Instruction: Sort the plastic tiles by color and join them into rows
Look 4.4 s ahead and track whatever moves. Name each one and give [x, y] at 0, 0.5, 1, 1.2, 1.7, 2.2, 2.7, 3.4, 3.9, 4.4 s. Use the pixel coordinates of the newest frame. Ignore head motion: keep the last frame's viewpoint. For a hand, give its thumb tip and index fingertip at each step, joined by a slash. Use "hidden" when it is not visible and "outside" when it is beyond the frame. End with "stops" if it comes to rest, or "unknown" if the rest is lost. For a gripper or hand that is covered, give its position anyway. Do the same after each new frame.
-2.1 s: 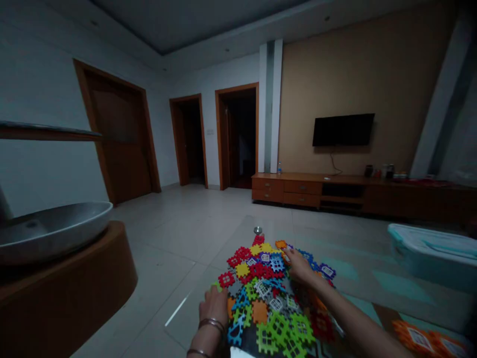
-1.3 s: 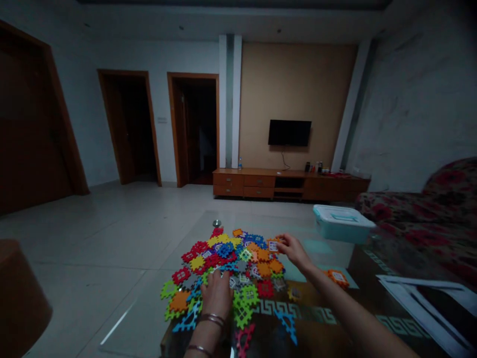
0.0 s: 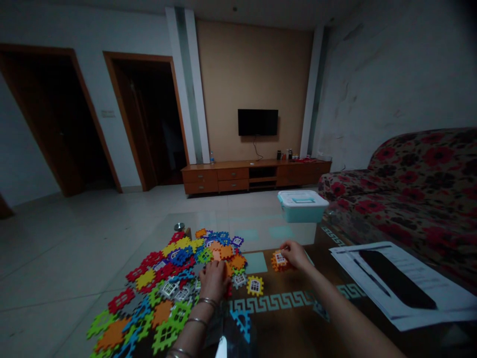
yellow tile with white window: [255, 285] [255, 285] [252, 286] [252, 286] [240, 302] stops
solid orange tile: [238, 262] [238, 262] [238, 262] [238, 262] [238, 262] [238, 267] [237, 277] stops
left hand: [225, 279]/[226, 267] [202, 264]/[198, 263] [219, 290]/[223, 272] [213, 292]/[218, 278] [207, 285]/[205, 271] [206, 279]/[203, 266] [186, 297]/[186, 288] [199, 337]/[211, 303] [216, 357]/[228, 331] unknown
right hand: [283, 253]/[279, 251] [285, 255]/[280, 251] [255, 304]/[252, 280] [255, 302]/[252, 282] [237, 274]/[237, 260] [242, 263]/[238, 260] [241, 267]/[237, 263] [229, 286]/[221, 280] [172, 311]/[182, 293] [191, 278]/[185, 278]

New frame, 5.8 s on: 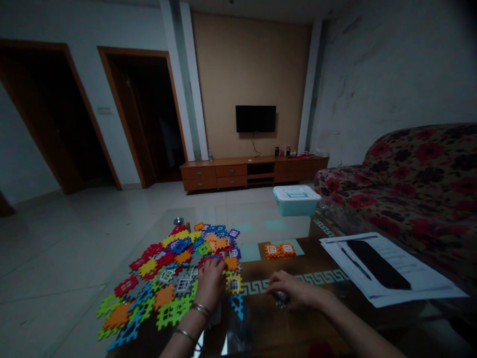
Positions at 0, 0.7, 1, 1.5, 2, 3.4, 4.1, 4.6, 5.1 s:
grey tile with white window: [279, 295] [287, 275] [272, 276] stops
grey tile with white window: [167, 275] [167, 275] [167, 275] [167, 275] [161, 285] [292, 256] [276, 269] [277, 273] [297, 273]
left hand: [220, 279]/[228, 271] [184, 286]/[190, 276] [167, 287]/[168, 276] [156, 289]/[160, 278] [171, 291]/[175, 279] [274, 278]/[279, 261] [259, 284]/[265, 274] [258, 294]/[262, 286] [206, 295]/[211, 283]
right hand: [289, 313]/[267, 296] [302, 281]/[285, 269] [300, 277]/[287, 264] [216, 287]/[207, 291] [199, 281]/[197, 270] [297, 269]/[285, 249] [288, 280]/[270, 264] [287, 283]/[268, 269] [273, 283]/[259, 272]

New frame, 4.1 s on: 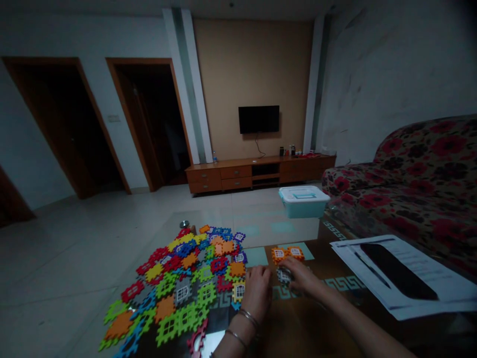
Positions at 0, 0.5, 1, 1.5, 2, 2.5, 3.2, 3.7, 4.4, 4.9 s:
grey tile with white window: [284, 275] [286, 278] [306, 279] [306, 279] [306, 279] [306, 279] [306, 279] hidden hidden hidden
grey tile with white window: [183, 292] [183, 292] [183, 292] hidden hidden hidden [217, 288] [294, 265] [300, 271] [304, 276]
red triangular tile: [198, 340] [198, 340] [198, 340] [198, 340] [194, 351] [205, 334] [211, 322] [215, 313] stops
left hand: [266, 291]/[272, 280] [266, 302]/[269, 293] [211, 302]/[216, 289] [183, 304]/[193, 291] [184, 310]/[190, 287] [180, 312]/[187, 288] [213, 296]/[215, 270] [253, 314]/[264, 298] [260, 316]/[265, 318] [245, 326]/[249, 316]
right hand: [296, 286]/[278, 269] [295, 290]/[275, 274] [281, 289]/[265, 278] [248, 317]/[228, 313] outside [208, 347]/[199, 353] [219, 296]/[216, 283] [295, 263]/[290, 259] [295, 284]/[287, 286] [290, 295]/[283, 295]

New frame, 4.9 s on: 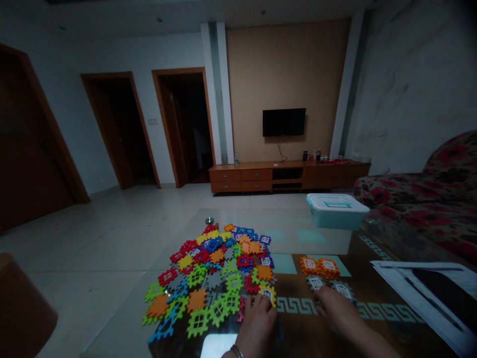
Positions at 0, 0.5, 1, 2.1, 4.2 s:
solid orange tile: [265, 272] [265, 272] [259, 275] [328, 310] hidden
solid orange tile: [217, 256] [217, 256] [220, 256] [282, 283] hidden
left hand: [274, 331]/[278, 322] [248, 306]/[259, 287] [222, 261]/[221, 253] [278, 296]/[281, 280] [294, 327]/[295, 309]
right hand: [325, 309]/[315, 307] [289, 301]/[271, 281] [262, 289]/[256, 273] [341, 328]/[317, 298] [261, 263]/[248, 246]

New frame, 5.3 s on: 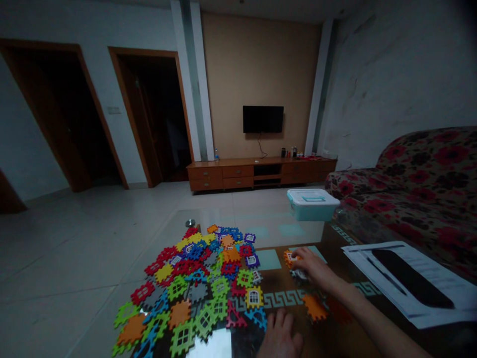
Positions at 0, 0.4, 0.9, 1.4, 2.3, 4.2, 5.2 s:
grey tile with white window: [256, 276] [256, 276] [259, 279] [262, 281] [301, 273] [305, 275] hidden
grey tile with white window: hidden hidden hidden hidden [218, 285] hidden [303, 269]
left hand: [298, 342]/[300, 343] [282, 325]/[288, 325] [235, 317]/[238, 306] [213, 317]/[217, 305] [214, 310]/[218, 303] unknown
right hand: [301, 272]/[291, 274] [282, 275]/[271, 274] [259, 288]/[248, 275] [265, 284]/[257, 273] [307, 268]/[301, 266] [276, 297]/[267, 302] [333, 273]/[321, 264]

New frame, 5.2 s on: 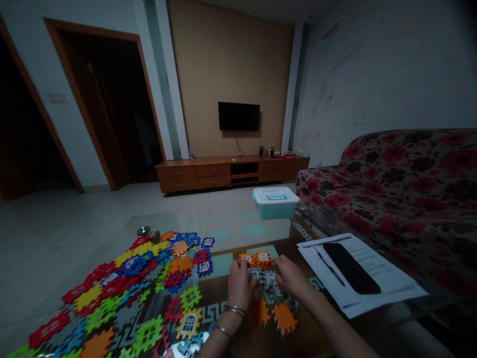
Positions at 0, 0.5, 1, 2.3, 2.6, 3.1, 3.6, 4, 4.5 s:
solid orange tile: [285, 317] [285, 317] [285, 317] [285, 317] [285, 317] [286, 315] [274, 312] [270, 322] [274, 304]
left hand: [253, 281]/[252, 269] [248, 286]/[256, 276] [248, 288]/[255, 277] [246, 289]/[254, 275] [253, 310]/[257, 292] [258, 330]/[264, 313] [264, 324]/[268, 294] [268, 327]/[271, 302] [265, 335]/[271, 292]
right hand: [281, 276]/[272, 268] [282, 292]/[284, 284] [278, 273]/[281, 274] [270, 285]/[268, 259] [293, 325]/[278, 297] [298, 335]/[284, 300] [277, 303]/[273, 301] [276, 310]/[270, 305] [286, 308]/[274, 298]

